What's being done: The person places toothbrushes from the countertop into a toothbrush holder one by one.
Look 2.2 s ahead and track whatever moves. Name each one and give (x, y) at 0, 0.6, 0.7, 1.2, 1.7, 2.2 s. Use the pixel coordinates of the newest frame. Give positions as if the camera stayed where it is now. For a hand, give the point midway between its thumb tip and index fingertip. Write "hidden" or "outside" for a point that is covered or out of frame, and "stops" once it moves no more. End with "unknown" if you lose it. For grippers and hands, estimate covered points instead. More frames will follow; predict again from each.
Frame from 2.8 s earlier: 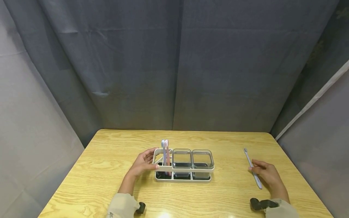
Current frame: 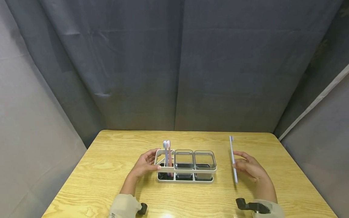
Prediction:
light blue toothbrush: (233, 160) (231, 152) (231, 151) (228, 147) (222, 145) (211, 144)
right hand: (236, 157) (233, 149) (233, 148) (230, 144) (225, 143) (215, 143)

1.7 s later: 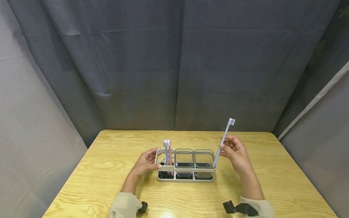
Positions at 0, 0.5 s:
light blue toothbrush: (222, 144) (211, 143)
right hand: (224, 142) (214, 142)

